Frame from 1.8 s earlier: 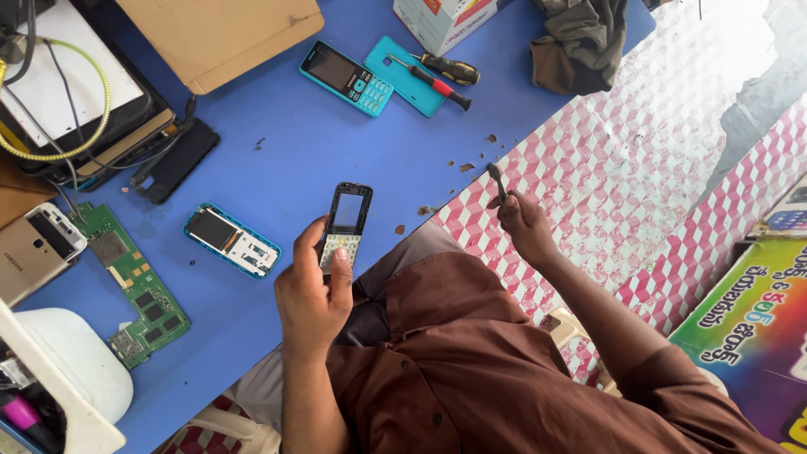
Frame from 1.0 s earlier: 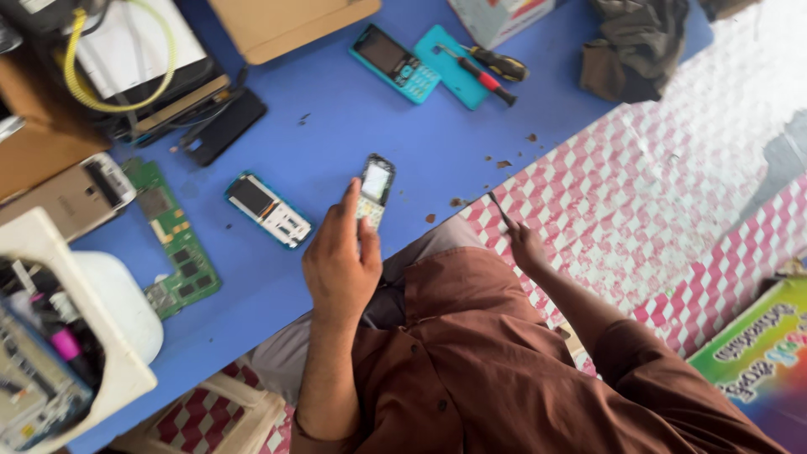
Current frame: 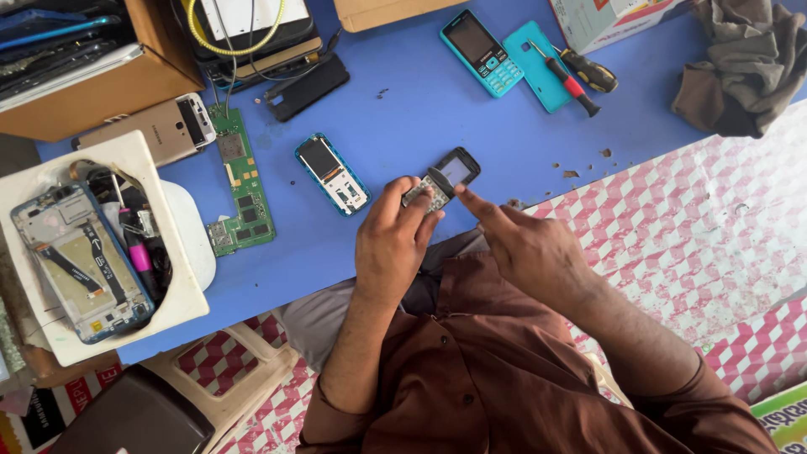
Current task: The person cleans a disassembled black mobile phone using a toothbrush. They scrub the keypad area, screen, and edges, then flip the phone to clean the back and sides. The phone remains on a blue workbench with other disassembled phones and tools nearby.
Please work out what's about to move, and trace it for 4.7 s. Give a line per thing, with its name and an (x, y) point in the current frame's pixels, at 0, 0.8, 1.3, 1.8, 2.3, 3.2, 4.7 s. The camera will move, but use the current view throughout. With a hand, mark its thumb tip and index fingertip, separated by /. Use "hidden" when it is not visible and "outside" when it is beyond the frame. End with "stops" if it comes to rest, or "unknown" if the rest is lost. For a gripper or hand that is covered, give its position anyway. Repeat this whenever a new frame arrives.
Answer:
grey toothbrush: (469, 199) (468, 207) (474, 210) (505, 192) (515, 207) (518, 208) (508, 196)
left hand: (443, 215)/(427, 190) (428, 206)/(423, 192) (430, 209)/(426, 184) (429, 207)/(425, 184) stops
right hand: (484, 227)/(464, 187) (475, 230)/(456, 203) (484, 228)/(471, 205) (515, 211)/(497, 186) (529, 235)/(513, 203) (528, 235)/(513, 202) (518, 220)/(505, 192)

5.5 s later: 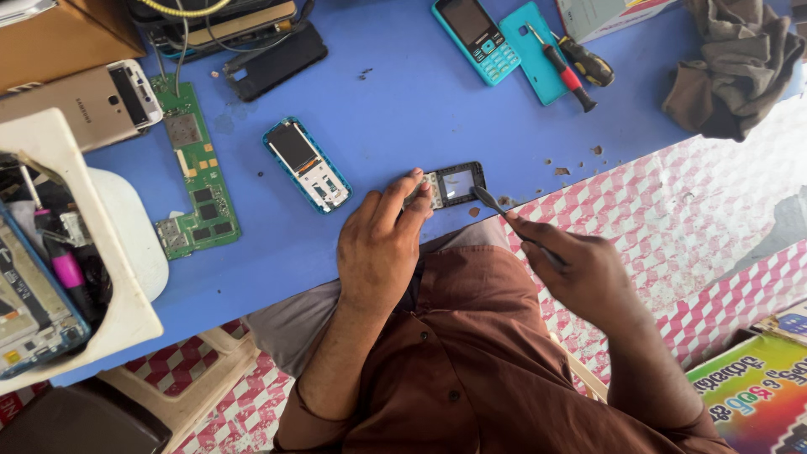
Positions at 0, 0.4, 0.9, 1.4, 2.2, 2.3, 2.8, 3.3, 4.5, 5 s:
grey toothbrush: (514, 222) (511, 217) (469, 223) (454, 227) (500, 214) (492, 208) (496, 206) (479, 205) (481, 233) (455, 221)
left hand: (430, 203)/(423, 190) (432, 212)/(415, 170) (437, 225)/(405, 171) (425, 219)/(404, 173) (419, 215)/(417, 200) (420, 216)/(414, 199) (422, 216)/(401, 171) stops
right hand: (528, 249)/(520, 225) (512, 246)/(510, 225) (482, 253)/(470, 215) (471, 248)/(454, 218) (514, 232)/(494, 202) (506, 228)/(488, 198) (508, 237)/(485, 207) (489, 232)/(469, 196) (498, 261)/(470, 228) (475, 244)/(451, 218)

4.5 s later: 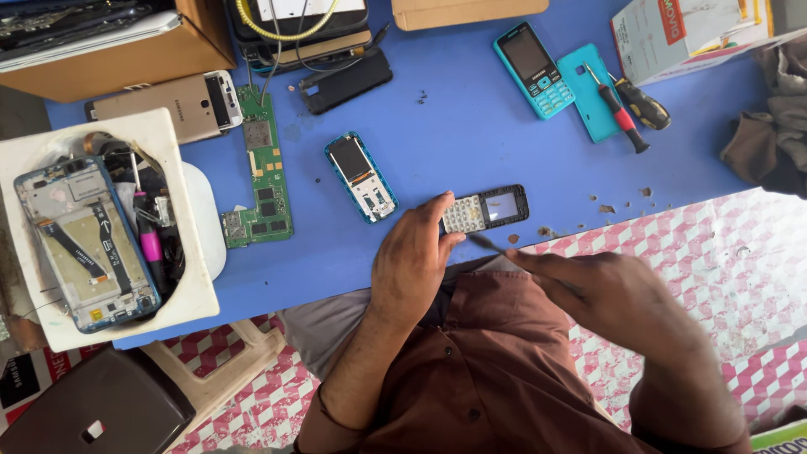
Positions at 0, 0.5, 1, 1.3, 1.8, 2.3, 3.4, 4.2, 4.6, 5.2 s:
black phone front housing with keypad: (483, 211) (483, 211) (482, 210) (486, 213) (481, 216) (486, 214) (486, 215) (482, 233) (475, 214) (451, 197)
grey toothbrush: (521, 260) (496, 245) (514, 233) (510, 237) (517, 242) (524, 234) (583, 223) (593, 214) (608, 196) (535, 280)
left hand: (463, 237)/(445, 191) (463, 238)/(450, 190) (458, 232)/(463, 216) (456, 232)/(464, 217) (454, 232)/(462, 218) (457, 230)/(465, 216) (469, 236)/(455, 185) (469, 247)/(489, 234) (464, 232)/(474, 219) (447, 219)/(437, 195)
right hand: (535, 288)/(510, 253) (514, 270)/(492, 242) (526, 255)/(513, 228) (521, 264)/(508, 230) (536, 270)/(518, 234) (541, 258)/(522, 228) (589, 251)/(586, 223) (587, 238)/(605, 201) (601, 222)/(621, 188) (557, 302)/(539, 268)

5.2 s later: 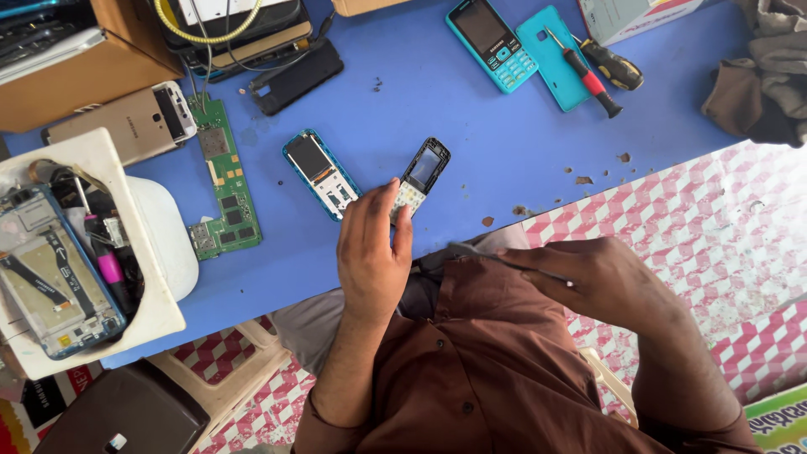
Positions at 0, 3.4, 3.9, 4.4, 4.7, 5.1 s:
grey toothbrush: (507, 260) (513, 92) (515, 93) (522, 98) (514, 94) (526, 93)
left hand: (408, 206)/(393, 181) outside outside/(533, 446) outside outside/(523, 447) outside/(537, 446)
right hand: (531, 280)/(509, 247) (508, 124)/(510, 105) (515, 123)/(516, 101) (515, 121)/(522, 100) (510, 122)/(515, 102) (517, 125)/(524, 103)

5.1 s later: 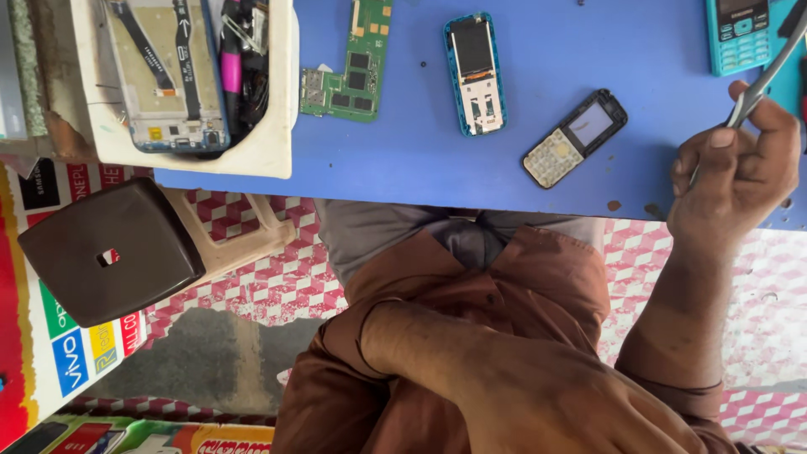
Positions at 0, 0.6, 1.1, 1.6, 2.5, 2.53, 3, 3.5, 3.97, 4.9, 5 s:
black phone front housing with keypad: (575, 139) (575, 139) (575, 139) (575, 139) (569, 144) (568, 145) (579, 152) stops
grey toothbrush: (749, 98) (739, 104) (741, 111) (745, 102) (623, 166) (615, 169) (651, 188) (646, 167) (644, 181) (594, 188) (642, 175)
left hand: outside outside/(637, 438) outside/(604, 424) (606, 409)/(585, 392) (560, 192)/(567, 144) (560, 192)/(566, 145) (550, 182)/(565, 158) (549, 180)/(579, 162) (557, 179)/(579, 148) (555, 172)/(570, 147) (554, 172)/(569, 147)
right hand: (720, 129)/(727, 109) (716, 131)/(721, 111) (715, 136)/(720, 117) (715, 136)/(718, 115) (622, 197)/(657, 158) (614, 206)/(644, 166) (645, 214)/(653, 183) (628, 209)/(638, 172) (625, 214)/(640, 173) (604, 207)/(614, 189) (620, 206)/(634, 185)

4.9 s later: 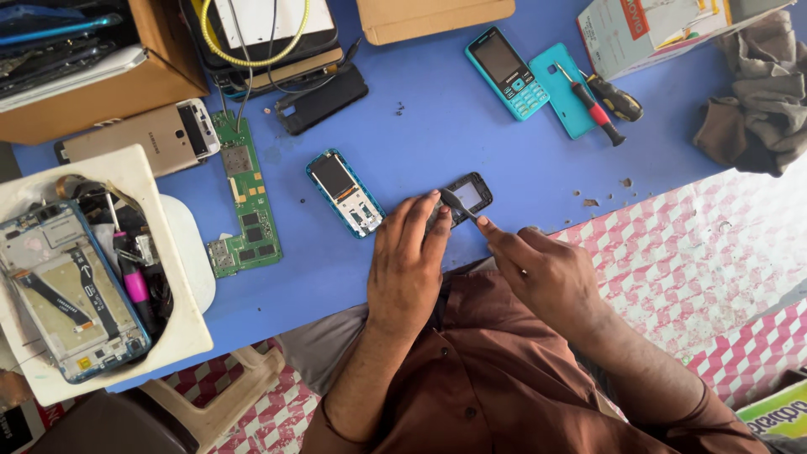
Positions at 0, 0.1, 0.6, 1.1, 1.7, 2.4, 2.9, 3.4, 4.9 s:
grey toothbrush: (482, 223) (510, 198) (543, 228) (536, 234) (520, 217) (530, 243) (509, 234) (505, 239) (445, 93)
right hand: (498, 235)/(496, 219) (509, 228)/(509, 209) (546, 250)/(536, 220) (548, 250)/(539, 223) (529, 240)/(523, 212) (538, 259)/(534, 229) (506, 268)/(506, 250) (515, 269)/(514, 247) (480, 125)/(461, 113)

